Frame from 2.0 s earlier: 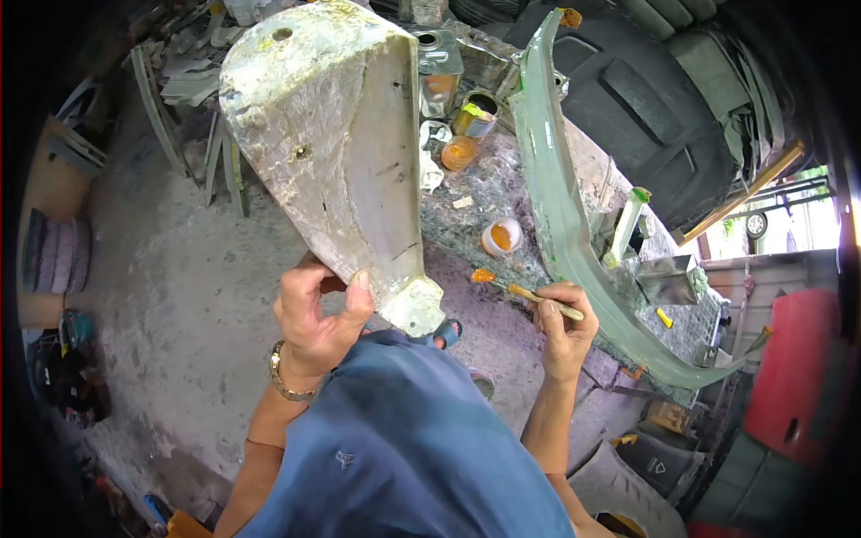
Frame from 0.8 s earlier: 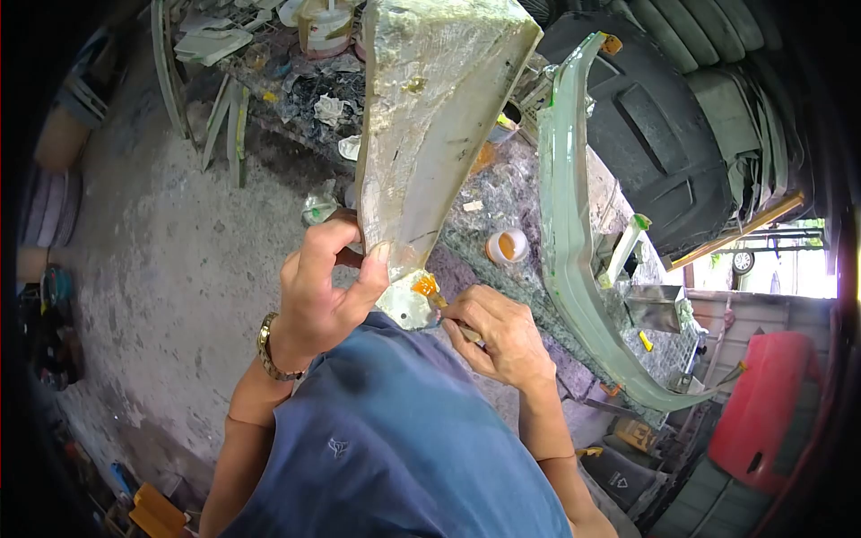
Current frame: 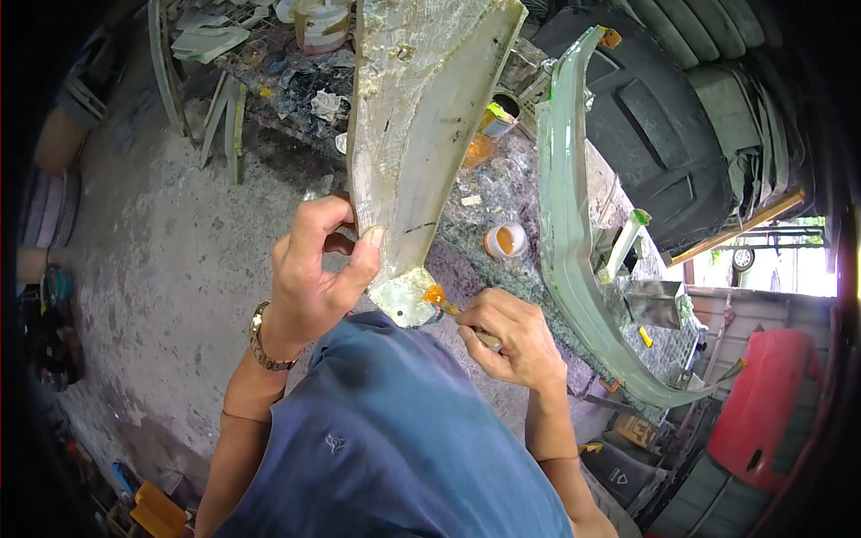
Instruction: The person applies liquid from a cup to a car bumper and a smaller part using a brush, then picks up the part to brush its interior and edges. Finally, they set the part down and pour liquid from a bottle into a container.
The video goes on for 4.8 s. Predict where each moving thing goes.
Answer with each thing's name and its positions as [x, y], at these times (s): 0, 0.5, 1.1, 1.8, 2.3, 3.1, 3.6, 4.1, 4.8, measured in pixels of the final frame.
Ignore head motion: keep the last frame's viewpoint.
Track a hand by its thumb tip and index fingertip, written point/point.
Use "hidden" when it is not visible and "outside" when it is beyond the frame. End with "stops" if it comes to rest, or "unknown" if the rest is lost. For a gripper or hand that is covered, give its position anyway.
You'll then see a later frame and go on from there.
small pale fiberglass part: [420, 134] [433, 138] [454, 134] [460, 141] [465, 149] [476, 154] [478, 158] [467, 158] [444, 190]
wooden-handled paintbrush: [461, 317] [471, 286] [431, 312] [453, 289] [449, 307] [462, 306] [466, 306] [487, 296] [471, 290]
left hand: [377, 241]/[353, 208] [385, 248]/[363, 218] [401, 249]/[385, 215] [403, 244]/[388, 211] [405, 246]/[392, 210] [418, 243]/[404, 208] [417, 244]/[407, 207] [409, 240]/[398, 206] [417, 207]/[413, 180]
right hand: [469, 329]/[470, 325] [484, 279]/[484, 280] [426, 327]/[428, 315] [466, 290]/[462, 287] [460, 316]/[457, 306] [478, 312]/[467, 306] [484, 312]/[473, 306] [501, 298]/[492, 293] [471, 296]/[474, 283]

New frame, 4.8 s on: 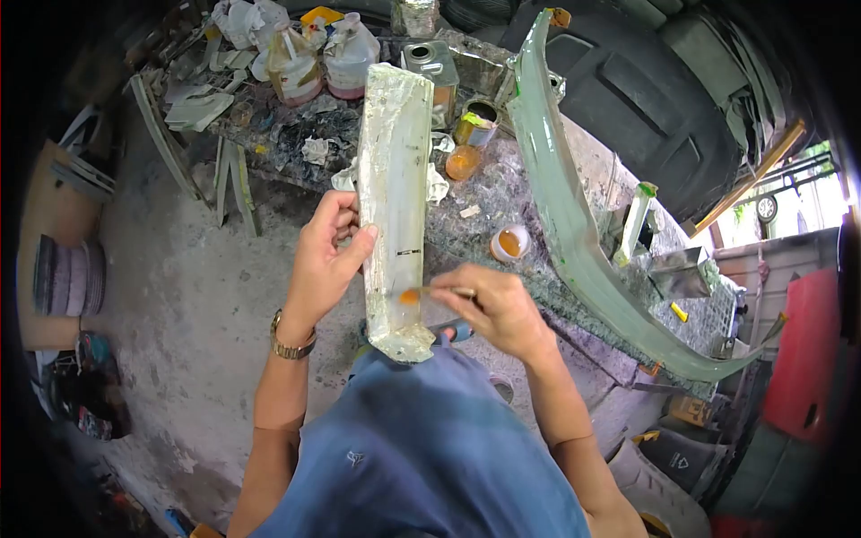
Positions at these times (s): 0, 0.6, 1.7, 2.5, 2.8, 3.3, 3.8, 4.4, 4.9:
small pale fiberglass part: [396, 208] [404, 245] [392, 190] [475, 187] [489, 186] [481, 174] [460, 172] [505, 164] [697, 232]
wooden-handled paintbrush: [439, 293] [425, 330] [484, 307] [589, 271] [603, 261] [595, 234] [571, 247] [607, 287] [669, 386]
left hand: [374, 228]/[367, 206] [386, 238]/[387, 218] [342, 217]/[346, 180] [458, 182]/[459, 162] [475, 177]/[473, 163] [471, 158]/[474, 148] [463, 156]/[468, 145] [483, 145]/[490, 139] [700, 211]/[706, 217]
right hand: [439, 299]/[441, 286] [432, 326]/[428, 323] [501, 299]/[495, 302] [599, 266]/[595, 267] [613, 255]/[608, 259] [609, 230]/[602, 231] [592, 240]/[584, 241] [623, 289]/[617, 288] [678, 395]/[672, 393]

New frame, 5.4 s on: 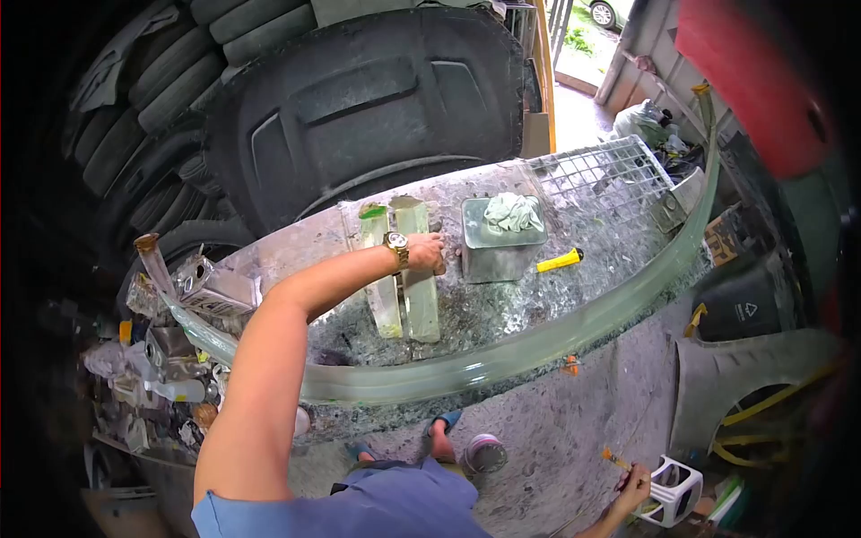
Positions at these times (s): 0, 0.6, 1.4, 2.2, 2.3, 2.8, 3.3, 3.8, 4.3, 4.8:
wooden-handled paintbrush: [624, 465] [626, 436] [610, 403] [543, 418] [524, 445] [507, 525] [445, 493] [335, 487] [288, 520] [251, 504]
white plastic resin cup: [300, 421] [300, 421] [300, 421] [300, 421] [300, 421] [298, 421] [281, 485] [242, 525] [194, 525] [130, 458]
left hand: [427, 264]/[429, 267] [427, 268]/[427, 270] [435, 267]/[447, 249] [256, 434]/[266, 433] [264, 425]/[272, 425] [284, 428]/[275, 410] [263, 494]/[264, 482] outside/[235, 528] [188, 537]/[190, 528] [127, 466]/[127, 459]
right hand: [639, 465]/[633, 467] [642, 433]/[636, 435] [626, 399]/[621, 404] [549, 413]/[548, 412] [528, 439]/[525, 440] [512, 523]/[511, 520] [454, 496]/[450, 495] [338, 484]/[341, 492] [287, 520]/[292, 522] [252, 503]/[254, 505]

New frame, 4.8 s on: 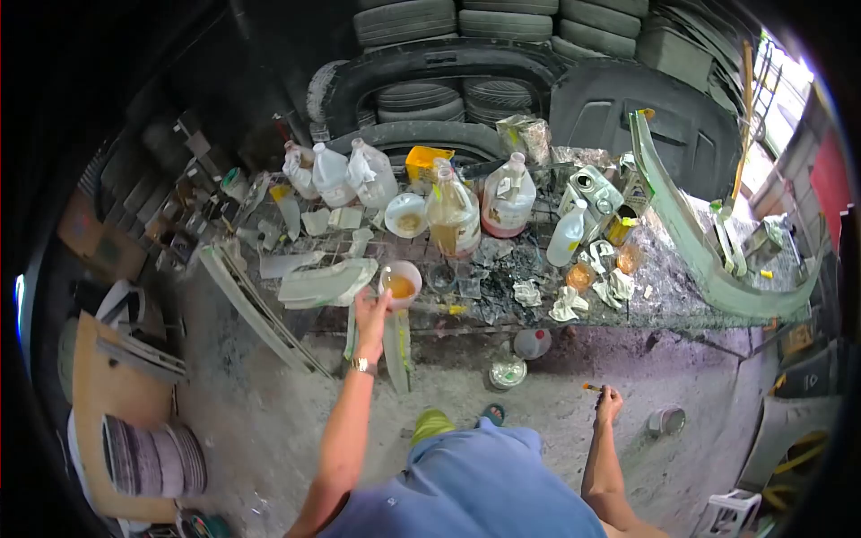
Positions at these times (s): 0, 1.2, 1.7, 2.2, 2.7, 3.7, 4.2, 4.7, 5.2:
wooden-handled paintbrush: [597, 390] [584, 397] [582, 419] [581, 419] [577, 416] [565, 412] [548, 455] hidden hidden
white plastic resin cup: [400, 284] [406, 192] [405, 191] [405, 189] [405, 189] [411, 203] stops
left hand: [388, 293]/[372, 287] [402, 209]/[416, 189] unknown
right hand: [607, 385]/[601, 390] [592, 405]/[593, 401] [588, 433]/[590, 428] [585, 431]/[587, 427] [581, 429]/[584, 426] [566, 429]/[565, 425] [549, 465]/[552, 460] [495, 482]/[501, 481] [492, 477]/[503, 476]

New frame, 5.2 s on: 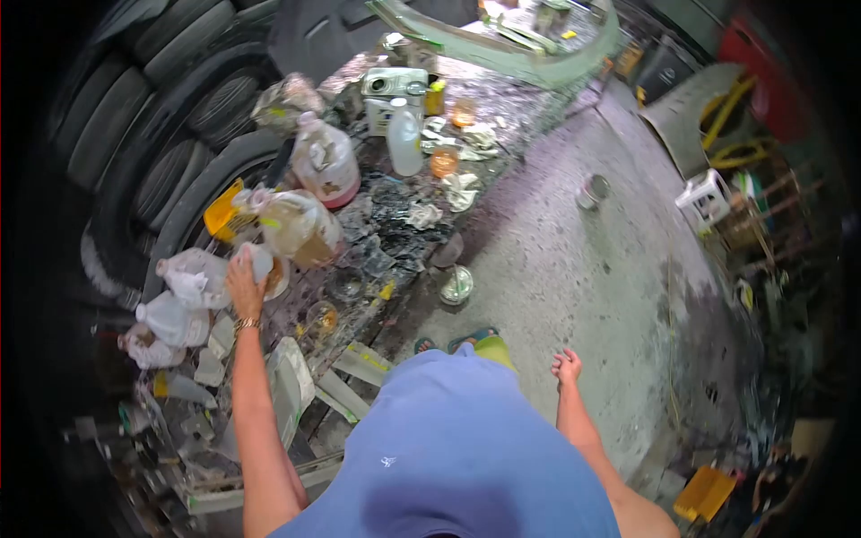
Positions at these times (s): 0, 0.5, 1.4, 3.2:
white plastic resin cup: [254, 264] [249, 263] [247, 263] [236, 261]
left hand: [262, 277]/[243, 247] [259, 280]/[240, 252] [254, 277]/[233, 248] [255, 282]/[237, 280]
right hand: [561, 356]/[563, 347] [563, 358]/[565, 350] [561, 353]/[563, 344] [598, 350]/[598, 346]

